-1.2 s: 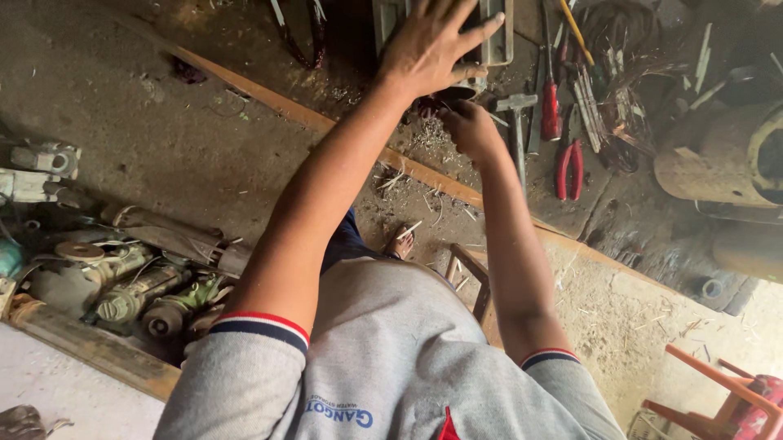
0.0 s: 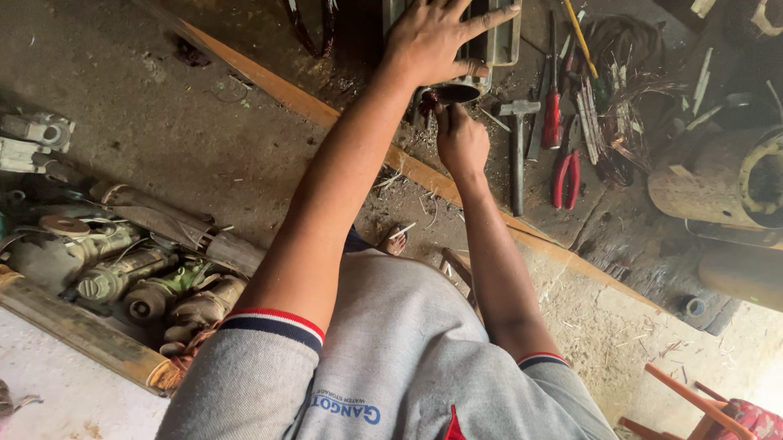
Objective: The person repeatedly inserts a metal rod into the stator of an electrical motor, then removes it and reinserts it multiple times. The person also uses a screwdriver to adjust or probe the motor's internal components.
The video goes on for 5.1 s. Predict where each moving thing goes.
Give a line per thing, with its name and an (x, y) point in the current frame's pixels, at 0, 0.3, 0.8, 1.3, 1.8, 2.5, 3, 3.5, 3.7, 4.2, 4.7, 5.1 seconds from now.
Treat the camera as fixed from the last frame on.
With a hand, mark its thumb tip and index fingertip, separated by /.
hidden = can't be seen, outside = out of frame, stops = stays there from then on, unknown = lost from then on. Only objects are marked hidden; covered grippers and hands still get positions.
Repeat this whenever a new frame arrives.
dark metal rod: (416, 108) (420, 114) (419, 114) (422, 118) (421, 122) (424, 132) (425, 139) (422, 134) (422, 132) (420, 142) stops
copper wire bundle: (428, 105) (430, 114) (429, 115) (430, 122) (430, 129) (432, 147) (431, 159) (428, 157) (426, 155) (426, 172) (427, 180) (427, 192)
left hand: (483, 80)/(510, 10) (481, 76)/(511, 5) (482, 75)/(512, 7) (480, 76)/(510, 9) (477, 73)/(508, 6) (475, 76)/(503, 6) (469, 72)/(501, 5) (471, 73)/(494, 2) (470, 76)/(495, 4) (462, 78)/(495, 7) (464, 69)/outside (466, 64)/outside
right hand: (440, 106)/(447, 115) (437, 111)/(446, 125) (436, 115)/(445, 129) (436, 120)/(445, 136) (435, 125)/(444, 142) (437, 139)/(446, 153) (434, 147)/(442, 161) (433, 150)/(442, 163) (430, 158)/(439, 170) (430, 168)/(440, 178) (431, 176)/(442, 189) (431, 187)/(442, 197)

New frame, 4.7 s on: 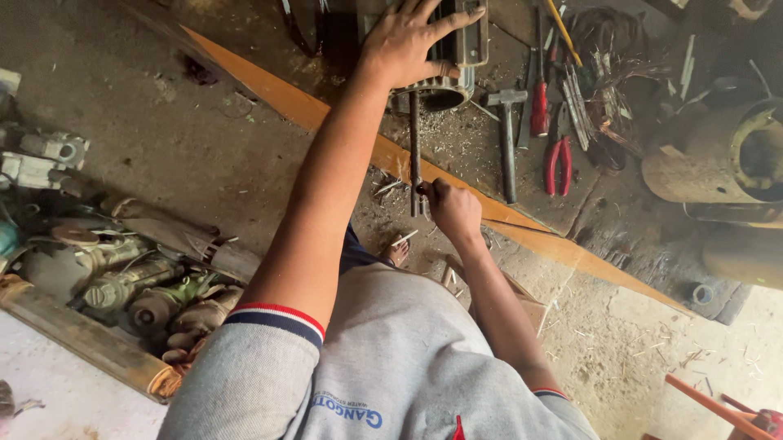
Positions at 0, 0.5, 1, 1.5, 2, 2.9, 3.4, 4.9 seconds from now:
dark metal rod: (415, 153) (416, 157) (419, 155) (429, 172) (439, 156) (443, 139) (439, 142) hidden
copper wire bundle: (422, 189) (423, 201) (427, 200) (442, 224) (449, 221) (463, 194) (451, 182) (483, 272)
metal gripping pliers: hidden hidden hidden hidden (450, 243) (477, 238) (461, 220) (533, 312)
right hand: (425, 185)/(438, 197) (426, 196)/(438, 206) (431, 199)/(443, 209) (448, 225)/(457, 231) (453, 243)/(460, 249) (456, 262)/(484, 248) (464, 228)/(448, 206) (520, 312)/(523, 298)

